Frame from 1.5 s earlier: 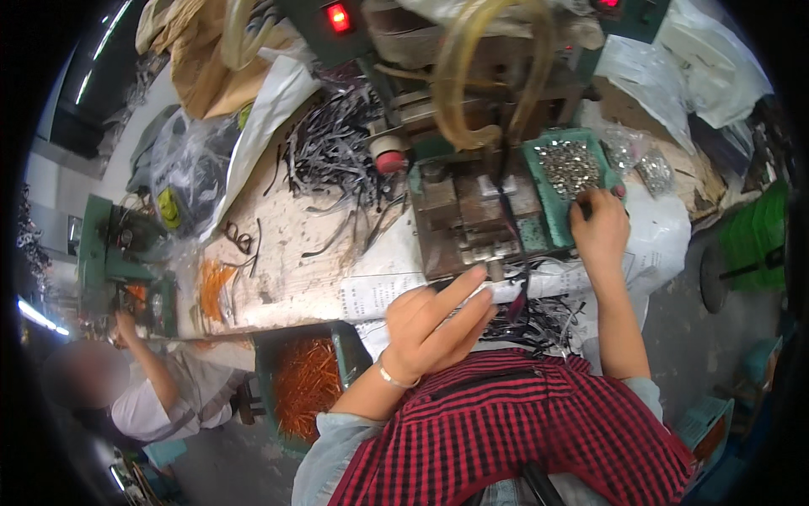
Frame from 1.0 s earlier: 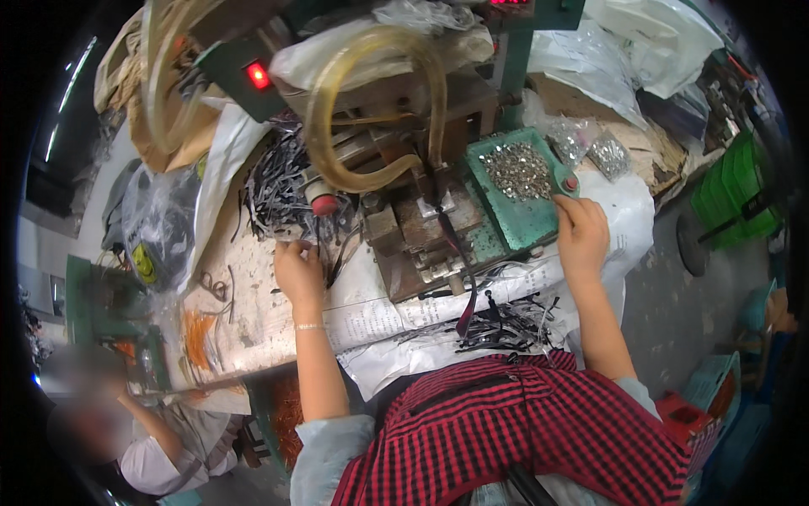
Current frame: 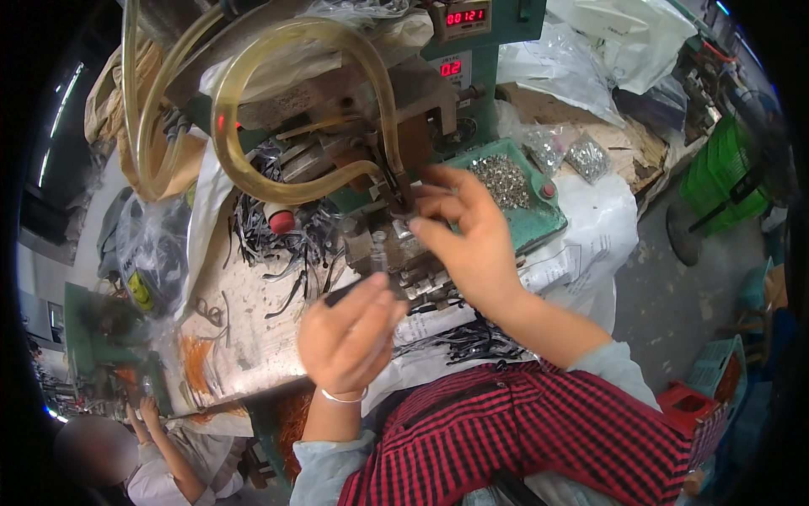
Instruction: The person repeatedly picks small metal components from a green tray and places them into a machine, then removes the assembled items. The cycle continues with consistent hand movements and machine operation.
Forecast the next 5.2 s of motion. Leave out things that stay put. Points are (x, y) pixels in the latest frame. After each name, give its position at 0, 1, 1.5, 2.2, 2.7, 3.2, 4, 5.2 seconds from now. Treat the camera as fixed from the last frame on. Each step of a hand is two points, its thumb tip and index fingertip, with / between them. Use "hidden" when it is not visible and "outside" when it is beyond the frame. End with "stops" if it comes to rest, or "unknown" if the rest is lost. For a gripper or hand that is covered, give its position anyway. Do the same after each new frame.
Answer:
gray plastic strap: (377, 259) (443, 284) (443, 284) (443, 284) hidden hidden hidden hidden
black plastic strap: hidden hidden (270, 278) (270, 281) (239, 248) (258, 261) (441, 285) (435, 273)
left hand: (403, 299)/(388, 295) (314, 335)/(306, 328) (270, 285)/(265, 276) (273, 265)/(282, 262) (256, 221)/(259, 210) (286, 230)/(283, 221) (440, 267)/(442, 265) (258, 275)/(251, 268)
right hand: (413, 226)/(424, 175) (521, 208)/(523, 204) (564, 224)/(561, 216) (429, 210)/(434, 186) (397, 224)/(425, 171) (412, 221)/(432, 191) (528, 190)/(526, 177) (575, 236)/(575, 228)

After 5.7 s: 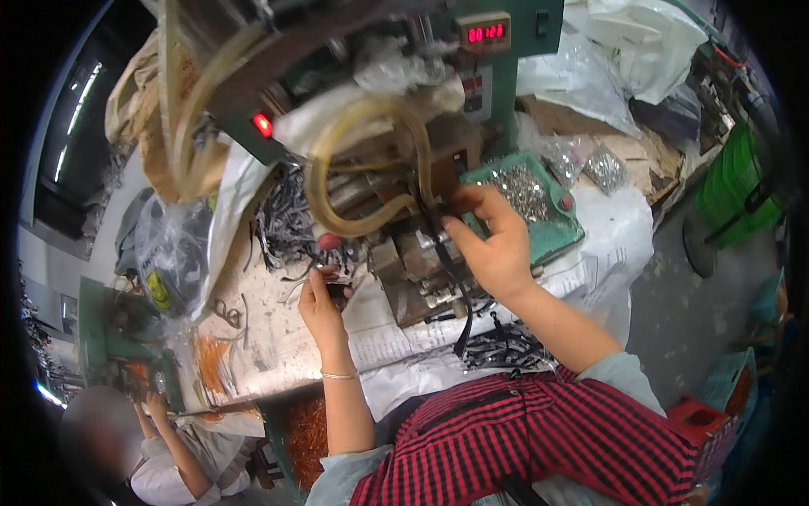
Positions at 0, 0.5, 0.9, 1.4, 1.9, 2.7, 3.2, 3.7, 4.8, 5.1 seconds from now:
gray plastic strap: (316, 272) (432, 266) (461, 305) (462, 288) (462, 288) (462, 288) hidden hidden hidden hidden
black plastic strap: hidden hidden hidden hidden hidden (311, 271) (456, 297) (458, 287) stops
gray plastic strap: hidden hidden hidden hidden hidden hidden hidden hidden (323, 293) (303, 265)
left hand: (309, 265)/(328, 267) (438, 296)/(446, 274) (471, 281)/(471, 273) (437, 336)/(437, 325) (301, 265)/(298, 259) (318, 264)/(326, 266) (459, 281)/(458, 275) (461, 283)/(466, 271) (318, 290)/(319, 270) (318, 271)/(320, 270)
right hand: (447, 218)/(453, 191) (461, 249)/(458, 195) (553, 204)/(550, 188) (528, 228)/(530, 226) (538, 217)/(535, 207) (445, 218)/(453, 186) (462, 231)/(458, 171) (524, 225)/(528, 215) (542, 236)/(540, 225) (447, 219)/(454, 191)

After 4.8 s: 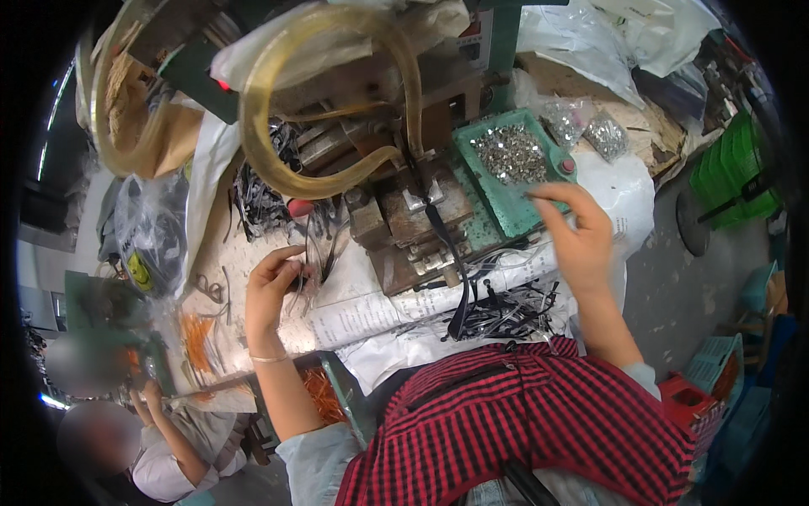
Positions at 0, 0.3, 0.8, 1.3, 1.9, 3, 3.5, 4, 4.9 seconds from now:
gray plastic strap: (303, 268) (280, 239) (454, 293) (457, 275) (458, 262) (458, 262) hidden hidden hidden
gray plastic strap: hidden hidden hidden hidden hidden (267, 234) (459, 276) (458, 267) (468, 263)
left hand: (298, 265)/(299, 243) (296, 245)/(299, 243) (461, 260)/(453, 256) (457, 239)/(453, 239) (209, 340)/(215, 338) (273, 226)/(272, 224) (443, 266)/(453, 257) (449, 256)/(458, 250) (290, 242)/(284, 242)
right hand: (540, 204)/(537, 191) (433, 183)/(441, 152) (448, 203)/(449, 133) (541, 180)/(541, 166) (537, 178)/(541, 172) (436, 181)/(446, 140) (506, 182)/(493, 162) (533, 197)/(534, 189) (574, 204)/(572, 193)

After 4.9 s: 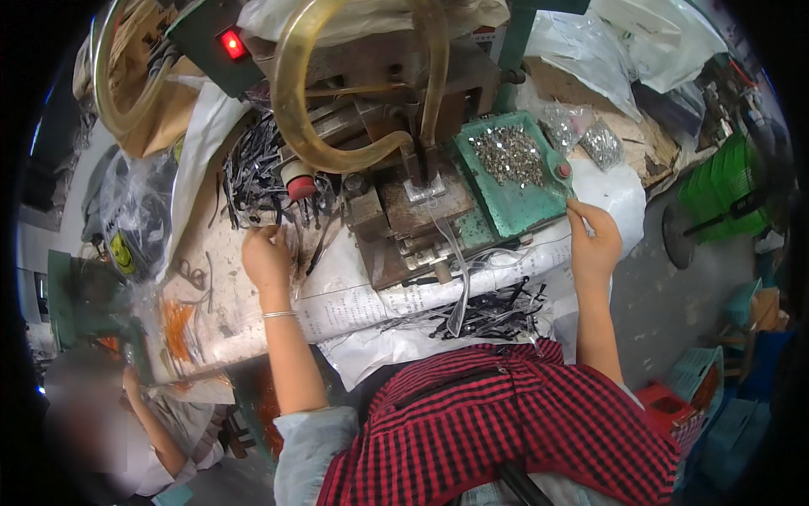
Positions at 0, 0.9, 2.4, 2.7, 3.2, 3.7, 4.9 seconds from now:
black plastic strap: hidden (265, 186) (454, 248) (454, 248) (454, 248) hidden hidden
gray plastic strap: hidden hidden hidden hidden (295, 233) (433, 245) (461, 258)
left hand: (279, 228)/(273, 228) (247, 193)/(261, 182) (302, 241)/(300, 234) (310, 241)/(310, 240) (281, 232)/(284, 216) (422, 259)/(420, 256) (295, 280)/(296, 276)
right hand: (570, 210)/(569, 199) (421, 185)/(442, 136) (515, 172)/(515, 165) (575, 209)/(576, 199) (441, 169)/(442, 150) (448, 208)/(454, 138) (525, 165)/(521, 155)

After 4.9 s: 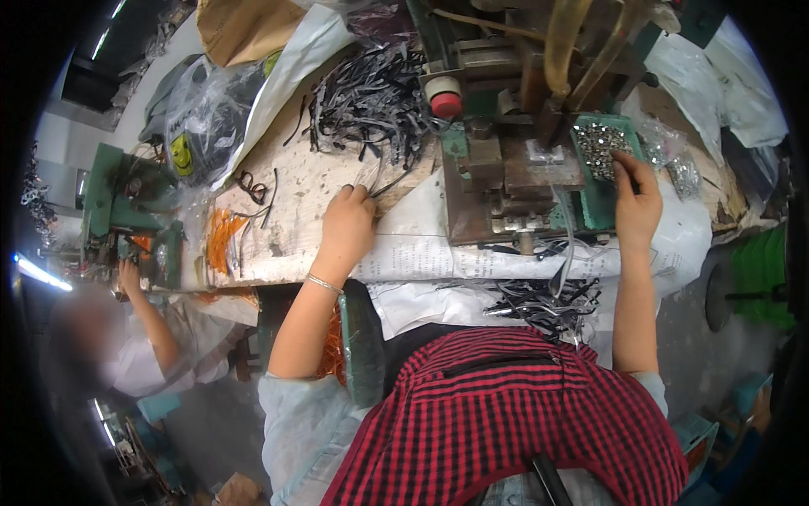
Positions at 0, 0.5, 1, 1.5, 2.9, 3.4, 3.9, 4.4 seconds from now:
gray plastic strap: hidden hidden (397, 168) (298, 187) (571, 234) (571, 234) (571, 234) hidden
black plastic strap: hidden hidden hidden hidden hidden (374, 167) (355, 173) (526, 245)
left hand: (367, 214)/(369, 211) (347, 176)/(351, 159) (371, 188)/(376, 181) (321, 198)/(316, 191) (371, 176)/(368, 168) (384, 185)/(381, 175) (391, 166)/(391, 161) (559, 217)/(563, 212)
right hand: (621, 171)/(619, 160) (636, 207)/(638, 194) (550, 148)/(569, 117) (622, 192)/(635, 157) (620, 180)/(622, 174) (640, 222)/(641, 211) (555, 150)/(574, 120) (613, 155)/(627, 118)

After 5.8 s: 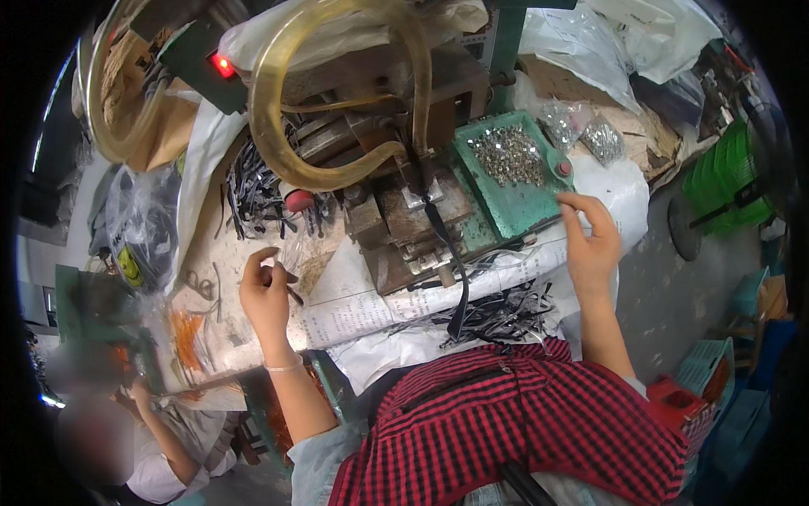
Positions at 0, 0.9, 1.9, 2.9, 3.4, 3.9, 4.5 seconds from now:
gray plastic strap: (281, 278) (457, 282) (462, 262) (462, 262) hidden hidden hidden
gray plastic strap: hidden hidden hidden (255, 238) (445, 275) (459, 274) (460, 264)
left hand: (277, 259)/(277, 253) (454, 258)/(456, 249) (255, 253)/(252, 247) (273, 237)/(278, 233) (445, 241)/(451, 238) (454, 236)/(458, 230) (258, 252)/(253, 247)
right hand: (564, 210)/(561, 198) (473, 188)/(474, 125) (521, 176)/(522, 168) (432, 181)/(450, 141) (504, 188)/(496, 166) (526, 198)/(525, 188) (531, 188)/(531, 182)

